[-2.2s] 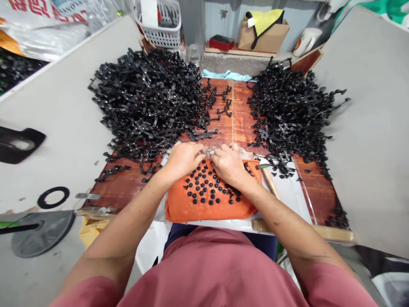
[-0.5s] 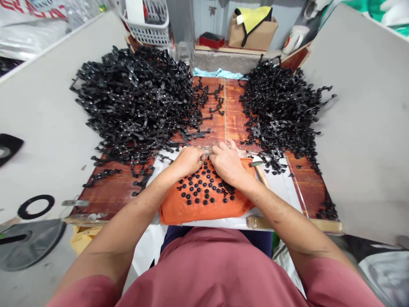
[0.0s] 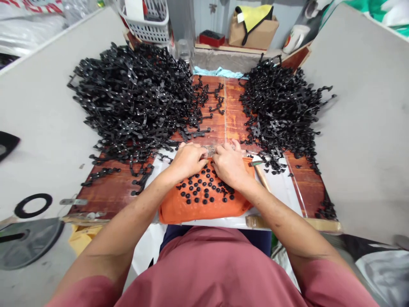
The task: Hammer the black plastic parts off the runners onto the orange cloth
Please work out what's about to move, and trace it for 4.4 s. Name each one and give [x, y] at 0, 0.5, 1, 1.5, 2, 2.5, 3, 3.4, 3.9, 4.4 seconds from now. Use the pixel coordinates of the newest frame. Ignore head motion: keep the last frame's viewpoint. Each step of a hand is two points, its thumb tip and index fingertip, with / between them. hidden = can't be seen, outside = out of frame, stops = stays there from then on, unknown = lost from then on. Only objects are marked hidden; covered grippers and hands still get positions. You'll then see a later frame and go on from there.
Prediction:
small black plastic caps: [206, 182] [212, 181] [216, 180] [215, 180] [220, 173] [222, 173] [216, 173] [218, 174] [224, 174] [223, 173]
left hand: [205, 159]/[203, 161] [213, 169]/[211, 173] [214, 171]/[210, 175] [214, 172]/[210, 178] [220, 188]/[219, 190] [221, 187]/[218, 191] [210, 188]/[209, 193] [213, 192]/[213, 194] [221, 180]/[220, 183] [221, 187]/[217, 192]
right hand: [214, 159]/[214, 162] [220, 174]/[220, 173] [227, 169]/[223, 168] [221, 171]/[221, 175] [241, 184]/[235, 179] [233, 189]/[232, 190] [220, 199]/[220, 202] [220, 199]/[220, 200] [230, 187]/[226, 187] [229, 186]/[227, 187]

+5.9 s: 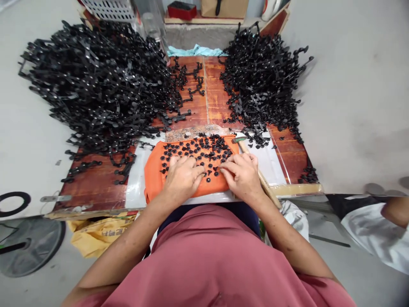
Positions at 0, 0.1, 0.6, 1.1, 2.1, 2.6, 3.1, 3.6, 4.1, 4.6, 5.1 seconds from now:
small black plastic caps: [204, 153] [204, 153] [207, 151] [208, 150] [204, 158] [208, 159] [211, 158] [210, 161] [210, 159] [206, 157] [201, 157]
left hand: [202, 172]/[202, 174] [202, 173]/[201, 176] [209, 169]/[205, 174] [210, 164]/[209, 165] [202, 151]/[203, 153] [205, 155]/[204, 159] [209, 156]/[207, 161] [210, 152]/[207, 156] [206, 155]/[204, 158] [206, 156]/[203, 162] [199, 158]/[199, 161]
right hand: [221, 169]/[218, 169] [221, 170]/[219, 170] [220, 170]/[217, 170] [216, 166]/[216, 165] [219, 153]/[219, 156] [218, 157]/[216, 159] [221, 152]/[219, 154] [216, 152]/[213, 154] [217, 151]/[216, 155] [209, 149]/[211, 154] [211, 151]/[213, 155]

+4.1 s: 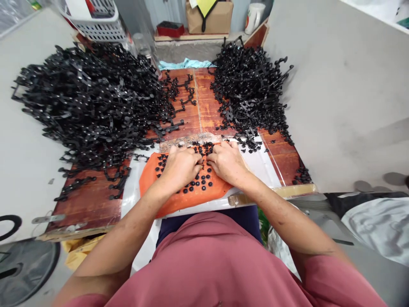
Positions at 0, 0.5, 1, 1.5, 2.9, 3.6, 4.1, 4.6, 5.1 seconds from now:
small black plastic caps: [203, 167] [200, 165] [194, 166] [196, 163] [204, 162] [199, 163] [206, 163] stops
left hand: [199, 163]/[198, 166] [199, 165]/[197, 170] [192, 167]/[193, 169] [199, 170]/[198, 172] [206, 171]/[205, 173] [217, 180]/[214, 184] [209, 166]/[208, 167] [215, 172]/[211, 175] [212, 169]/[211, 171]
right hand: [210, 159]/[210, 162] [202, 157]/[205, 161] [204, 159]/[207, 163] [199, 158]/[203, 162] [226, 170]/[219, 168] [227, 185]/[224, 186] [224, 187]/[224, 190] [232, 174]/[231, 173] [230, 173]/[226, 171]

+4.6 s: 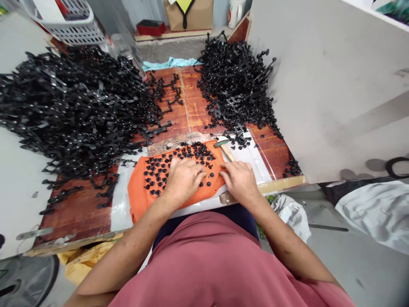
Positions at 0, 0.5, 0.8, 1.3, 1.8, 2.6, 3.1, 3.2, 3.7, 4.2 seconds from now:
small black plastic caps: [196, 160] [196, 161] [199, 163] [197, 163] [197, 163] [191, 170] [181, 171] [182, 172] [187, 172] [187, 173]
left hand: [204, 172]/[201, 176] [201, 169]/[201, 171] [206, 162]/[205, 164] [203, 167]/[202, 173] [205, 168]/[205, 171] [183, 159]/[184, 163] [176, 149]/[178, 151] [181, 150]/[181, 153] [191, 152]/[190, 155] [188, 155]/[188, 161]
right hand: [222, 172]/[221, 171] [220, 171]/[216, 169] [211, 177]/[209, 177] [213, 166]/[213, 168] [215, 172]/[211, 173] [204, 163]/[204, 166] [196, 153]/[192, 154] [196, 152]/[194, 152] [204, 153]/[202, 154] [197, 156]/[201, 160]

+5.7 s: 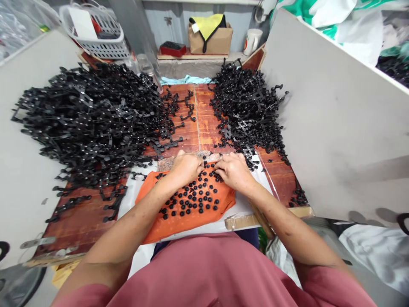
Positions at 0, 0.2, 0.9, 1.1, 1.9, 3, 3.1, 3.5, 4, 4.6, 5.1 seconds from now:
left hand: [201, 165]/[199, 170] [200, 163]/[197, 168] [202, 161]/[205, 164] [201, 158]/[200, 163] [190, 164]/[192, 168] [189, 164]/[190, 166] [189, 165]/[190, 167] [187, 164]/[185, 169] [186, 179]/[186, 182] [179, 169]/[180, 172] [207, 179]/[208, 182]
right hand: [216, 168]/[216, 170] [213, 170]/[214, 173] [213, 165]/[213, 168] [207, 163]/[207, 166] [195, 165]/[195, 170] [196, 170]/[197, 173] [196, 170]/[198, 174] [196, 169]/[197, 172] [201, 170]/[200, 173] [203, 169]/[198, 165] [226, 182]/[224, 180]

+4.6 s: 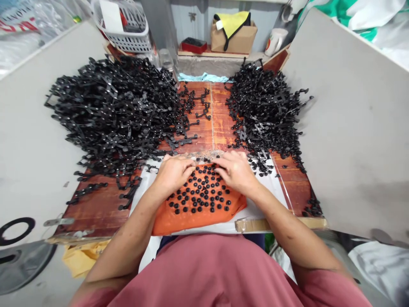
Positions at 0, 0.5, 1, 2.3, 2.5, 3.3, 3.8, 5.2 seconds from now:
small black plastic caps: [201, 188] [215, 190] [216, 189] [214, 189] [213, 191] [213, 191] [213, 191] [210, 190]
left hand: [194, 167]/[194, 170] [221, 179]/[221, 182] [229, 179]/[229, 181] [219, 176]/[219, 179] [218, 174]/[218, 178] [224, 173]/[221, 178] [223, 173]/[219, 178] [220, 164]/[217, 169]
right hand: [218, 168]/[213, 164] [239, 184]/[236, 182] [236, 182]/[236, 182] [233, 178]/[230, 179] [227, 177]/[225, 179] [230, 178]/[230, 180] [235, 177]/[235, 179] [229, 162]/[227, 163]

